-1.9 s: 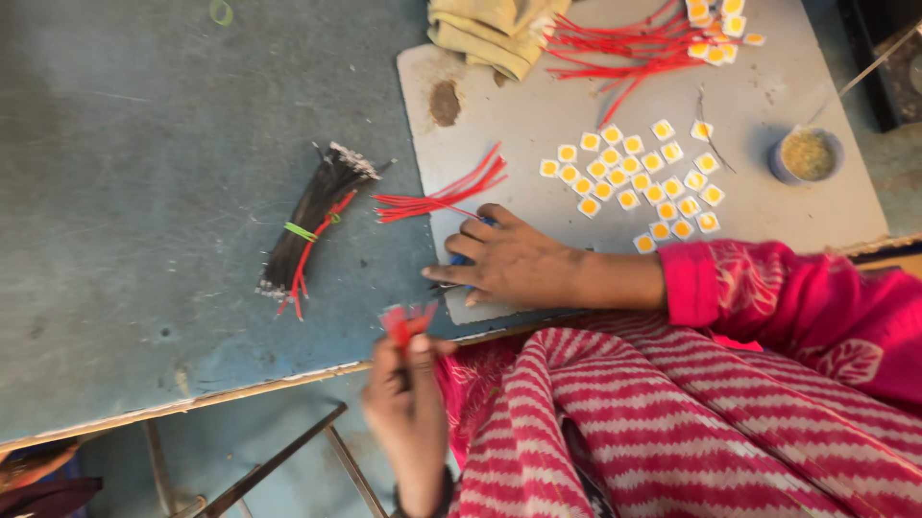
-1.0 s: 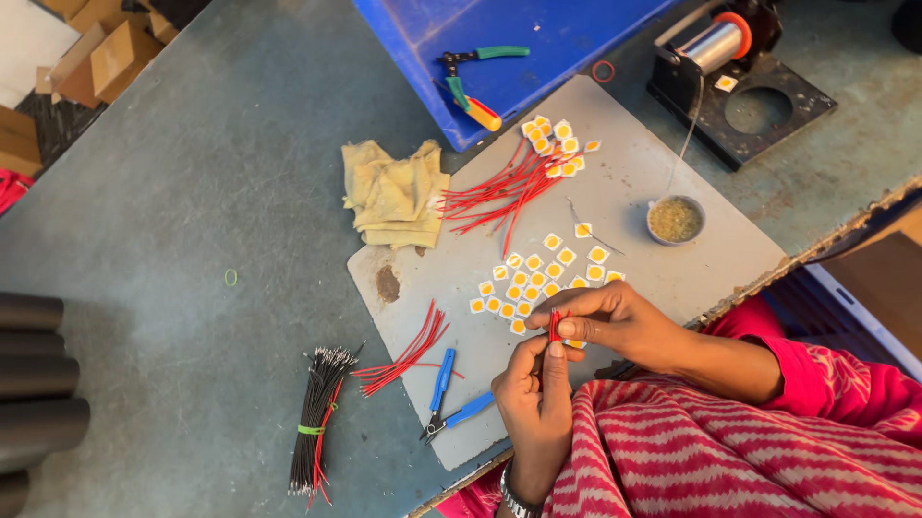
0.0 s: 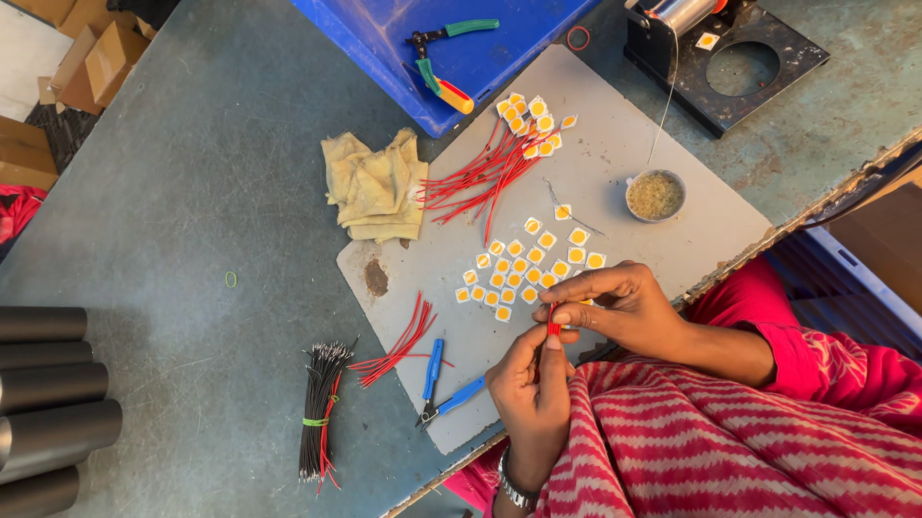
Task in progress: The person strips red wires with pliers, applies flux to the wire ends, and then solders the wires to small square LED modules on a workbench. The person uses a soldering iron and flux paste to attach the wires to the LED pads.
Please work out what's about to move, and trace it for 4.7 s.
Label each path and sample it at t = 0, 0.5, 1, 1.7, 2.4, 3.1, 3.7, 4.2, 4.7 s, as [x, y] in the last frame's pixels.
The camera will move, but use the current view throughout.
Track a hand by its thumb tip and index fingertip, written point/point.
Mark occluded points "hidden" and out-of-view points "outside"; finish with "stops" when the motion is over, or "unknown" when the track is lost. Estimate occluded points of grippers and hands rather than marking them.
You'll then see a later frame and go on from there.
bunch of red wires: [553, 325] [551, 328] [545, 332] [530, 327] [526, 354] [553, 354] [572, 354] [577, 343] [583, 330]
small blue flux cup: [655, 196] [655, 196] [655, 196] [655, 196] [655, 196] [655, 196] [655, 196] [655, 196] [645, 250]
left hand: [554, 336]/[563, 326] [556, 334]/[565, 325] [552, 332]/[561, 325] [528, 335]/[543, 336] [524, 363]/[519, 348] [568, 345]/[559, 331] [556, 362]/[557, 348] [501, 372]/[495, 364] [572, 336]/[576, 343]
right hand: [562, 316]/[545, 296] [561, 316]/[547, 298] [557, 317]/[544, 305] [544, 324]/[528, 317] [536, 353]/[521, 350] [584, 336]/[575, 315] [643, 276]/[634, 256] [657, 253]/[690, 140] [636, 286]/[662, 195]

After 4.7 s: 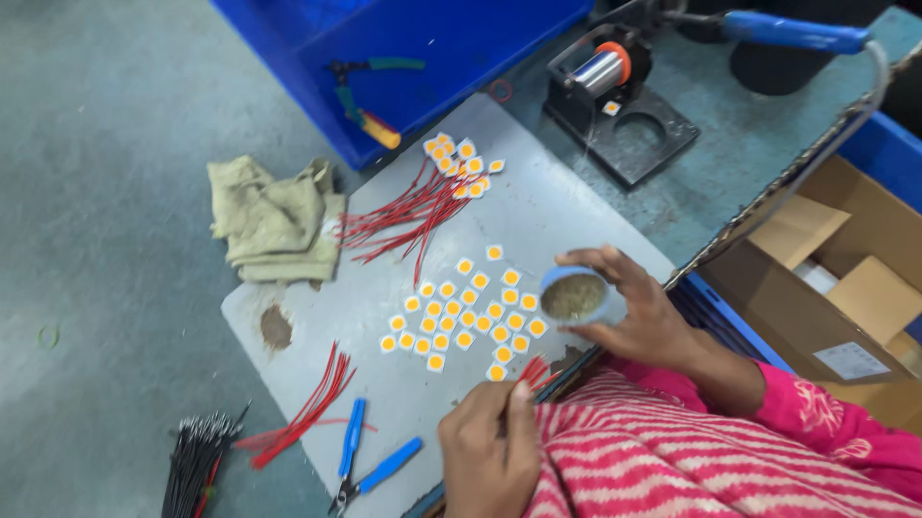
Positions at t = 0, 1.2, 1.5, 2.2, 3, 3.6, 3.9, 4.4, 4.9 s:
bunch of red wires: [529, 380] [543, 386] [544, 385] [517, 412] [513, 427] [513, 434] [509, 420] stops
small blue flux cup: [578, 296] [564, 354] [568, 333] [560, 344] [561, 356] [571, 345] [566, 350] [560, 370] [563, 373]
left hand: [520, 386]/[522, 393] [544, 379]/[540, 406] [536, 387]/[529, 416] [522, 405]/[514, 430] [531, 411]/[514, 434] [528, 419]/[515, 435] [513, 421]/[511, 426] [516, 425]/[509, 448] [512, 423]/[499, 449]
right hand: [566, 330]/[591, 245] [559, 383]/[582, 313] [562, 360]/[618, 293] [558, 371]/[608, 300] [555, 381]/[599, 313] [569, 373]/[622, 299] [567, 375]/[611, 302] [561, 393]/[603, 326] [566, 395]/[605, 332]

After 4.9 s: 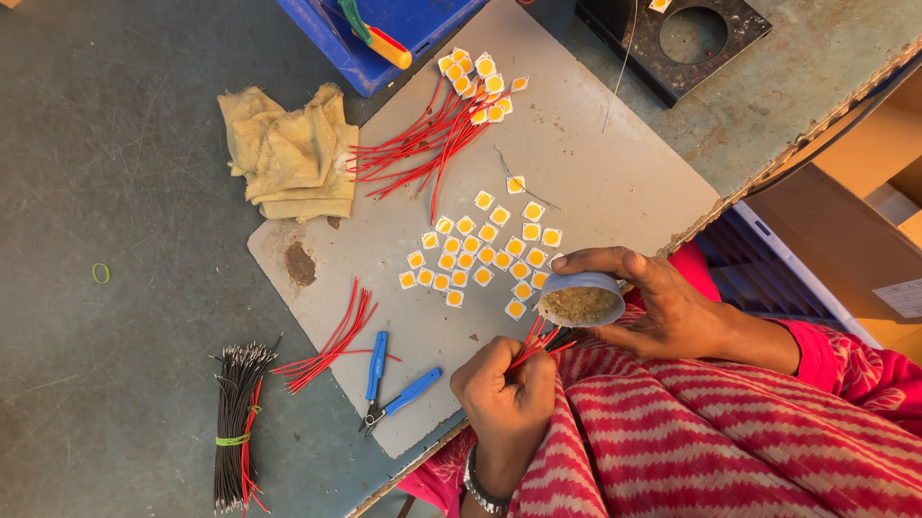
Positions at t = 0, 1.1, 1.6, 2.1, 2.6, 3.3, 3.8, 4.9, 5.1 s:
bunch of red wires: [527, 354] [522, 350] [527, 353] [517, 369] [510, 371] [516, 347] stops
left hand: [530, 350]/[516, 374] [532, 340]/[519, 371] [535, 344]/[533, 354] [542, 352]/[534, 317] [541, 353]/[530, 318] [527, 341]/[531, 337] [526, 336]/[525, 357] [526, 343]/[517, 372] [531, 345]/[523, 366]
right hand: [586, 325]/[629, 255] [590, 336]/[621, 272] [592, 319]/[631, 249] [595, 325]/[632, 242] [593, 321]/[627, 230] [590, 314]/[617, 223] [593, 317]/[621, 228] [580, 327]/[614, 252] [579, 328]/[613, 249]

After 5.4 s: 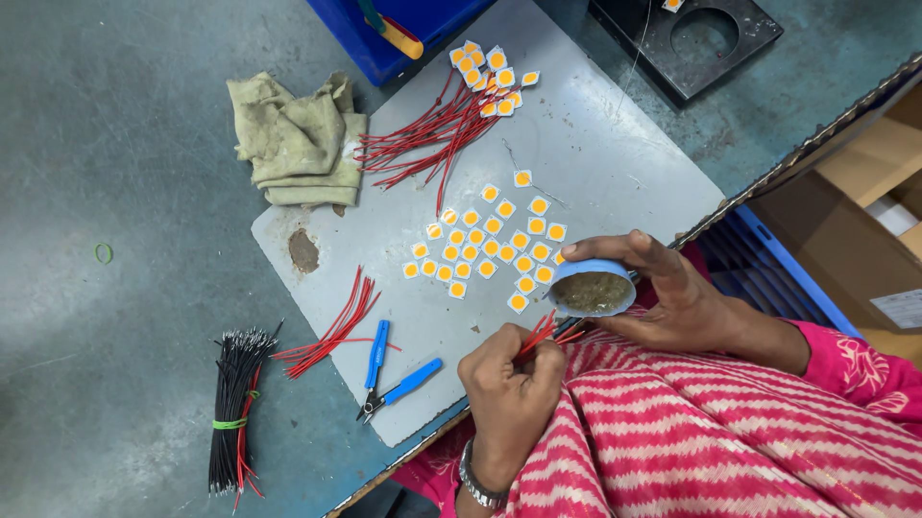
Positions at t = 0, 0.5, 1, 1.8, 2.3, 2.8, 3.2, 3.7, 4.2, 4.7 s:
bunch of red wires: [533, 340] [533, 342] [522, 349] [517, 344] [500, 335] [497, 338] [506, 343] [503, 347] [522, 341] [542, 326]
small blue flux cup: [592, 288] [590, 290] [588, 296] [591, 288] [588, 292] [586, 298] [585, 305] [589, 295] [619, 282] [633, 258]
left hand: [542, 339]/[530, 356] [537, 342]/[530, 356] [531, 342]/[525, 358] [538, 332]/[531, 337] [528, 325]/[512, 308] [522, 325]/[507, 313] [529, 332]/[513, 318] [528, 336]/[520, 328] [548, 333]/[548, 338] [556, 329]/[556, 334]
right hand: [590, 319]/[634, 238] [590, 322]/[631, 240] [588, 325]/[625, 249] [592, 319]/[632, 240] [586, 320]/[629, 244] [586, 319]/[632, 264] [581, 325]/[624, 266] [596, 326]/[627, 238] [620, 326]/[657, 175] [660, 300]/[614, 162]

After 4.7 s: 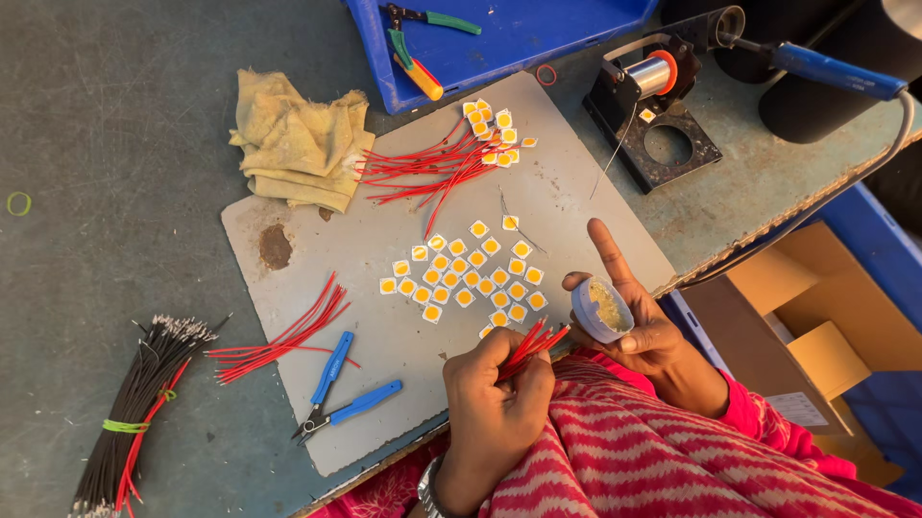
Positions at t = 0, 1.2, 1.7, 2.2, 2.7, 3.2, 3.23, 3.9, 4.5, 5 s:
bunch of red wires: [524, 353] [519, 363] [518, 367] [483, 380] [480, 388] [483, 383] [484, 383] [487, 383] [489, 386] [503, 381]
small blue flux cup: [602, 309] [592, 302] [591, 301] [574, 319] [574, 326] [575, 321] [575, 321] [584, 319] [583, 329] [581, 326]
left hand: [538, 356]/[537, 362] [563, 346]/[551, 322] [554, 346]/[544, 327] [515, 355]/[516, 328] [514, 362]/[516, 338] [518, 357]/[518, 334] [518, 357]/[519, 334] [516, 371]/[519, 345] [518, 374]/[519, 345] [512, 363]/[506, 348]
right hand: [625, 348]/[593, 227] [594, 345]/[643, 217] [585, 344]/[644, 218] [576, 362]/[606, 227] [577, 368]/[594, 234] [581, 358]/[599, 233] [581, 358]/[599, 232] [567, 356]/[644, 259] [566, 356]/[653, 289] [570, 353]/[650, 283]

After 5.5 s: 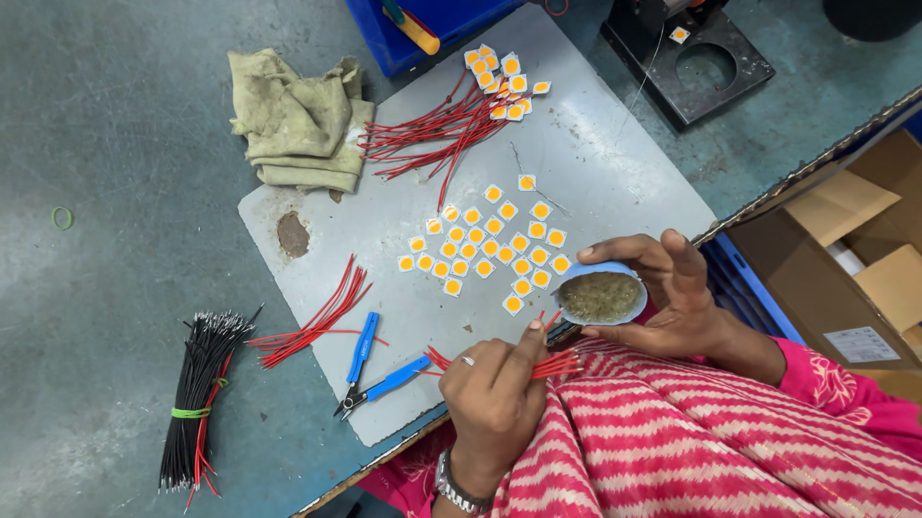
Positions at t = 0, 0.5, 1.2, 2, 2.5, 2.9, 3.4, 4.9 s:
bunch of red wires: [511, 368] [504, 369] [495, 349] [351, 419] [364, 422] [411, 420] [462, 360] [479, 354]
small blue flux cup: [601, 295] [603, 291] [620, 261] [634, 201] [641, 165] stops
blue soldering iron: hidden hidden hidden hidden hidden hidden [785, 176] [646, 232]
left hand: [537, 344]/[537, 325] [531, 346]/[535, 320] [515, 330]/[503, 321] [375, 389]/[367, 380] [388, 400]/[374, 395] [426, 379]/[412, 380] [500, 344]/[487, 323] [517, 324]/[510, 320]
right hand: [591, 330]/[667, 234] [592, 330]/[665, 220] [607, 300]/[686, 184] [617, 233]/[683, 125] [831, 45]/outside outside [765, 177]/[762, 157] [631, 249]/[625, 242]

